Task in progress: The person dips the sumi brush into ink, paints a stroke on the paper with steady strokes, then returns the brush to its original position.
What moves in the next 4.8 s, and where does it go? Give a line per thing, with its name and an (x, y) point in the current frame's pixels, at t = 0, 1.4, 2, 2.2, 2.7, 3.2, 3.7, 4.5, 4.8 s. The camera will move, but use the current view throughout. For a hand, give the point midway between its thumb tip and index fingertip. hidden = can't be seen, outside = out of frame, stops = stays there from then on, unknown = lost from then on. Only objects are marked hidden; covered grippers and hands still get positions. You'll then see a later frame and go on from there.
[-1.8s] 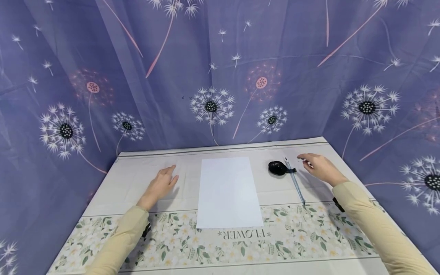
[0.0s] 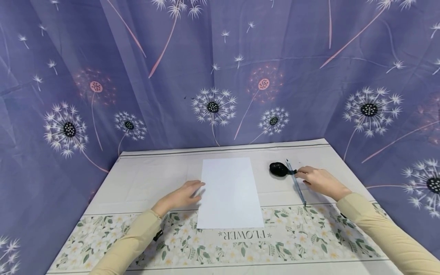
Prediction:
light blue calligraphy brush: (296, 182) (296, 183) (295, 182) (296, 183) (295, 182) (296, 182) (295, 183) (291, 176) (289, 168)
left hand: (205, 190) (208, 200) stops
right hand: (302, 179) (296, 182) (295, 183) (296, 184) (297, 184) (297, 184) (297, 184) (291, 176) (288, 170)

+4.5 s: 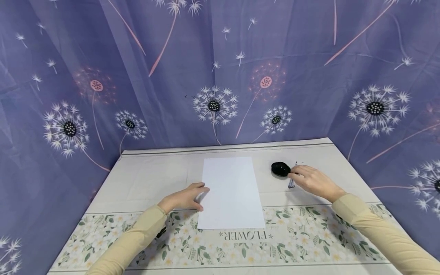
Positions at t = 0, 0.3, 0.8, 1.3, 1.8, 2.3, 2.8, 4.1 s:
light blue calligraphy brush: (293, 176) (292, 168) (295, 155) (297, 151) (297, 149) (297, 148) (293, 150) (290, 152)
right hand: (294, 176) (291, 170) (292, 157) (297, 148) (297, 147) (297, 145) (293, 149) (289, 149)

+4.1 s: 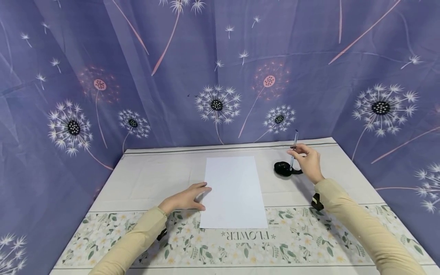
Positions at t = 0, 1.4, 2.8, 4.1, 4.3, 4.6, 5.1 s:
light blue calligraphy brush: (294, 152) (294, 153) (294, 150) (302, 147) (300, 145) (296, 143) (286, 139)
right hand: (292, 149) (292, 151) (296, 149) (306, 144) (304, 142) (300, 140) (289, 136)

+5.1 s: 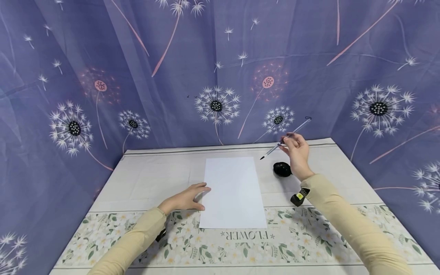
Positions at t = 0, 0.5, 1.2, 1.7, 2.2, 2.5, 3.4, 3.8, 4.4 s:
light blue calligraphy brush: (285, 140) (268, 141) (250, 145) (243, 148) (238, 149) (236, 150) (229, 156) (225, 159) (223, 162)
right hand: (288, 136) (270, 139) (252, 142) (244, 145) (240, 147) (238, 148) (230, 154) (226, 157) (222, 161)

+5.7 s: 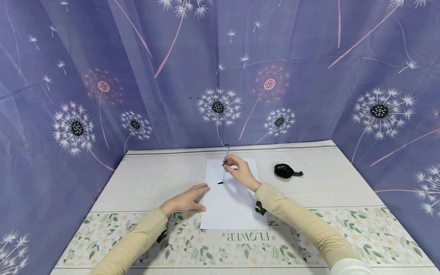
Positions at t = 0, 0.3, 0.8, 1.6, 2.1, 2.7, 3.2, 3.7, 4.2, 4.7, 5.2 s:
light blue calligraphy brush: (225, 164) (229, 164) (235, 163) (244, 163) (250, 158) (270, 154) (272, 169) (285, 175) (296, 178) (305, 182) (304, 185)
right hand: (225, 164) (228, 164) (235, 163) (245, 163) (250, 157) (270, 155) (272, 172) (286, 178) (300, 180) (308, 185) (308, 189)

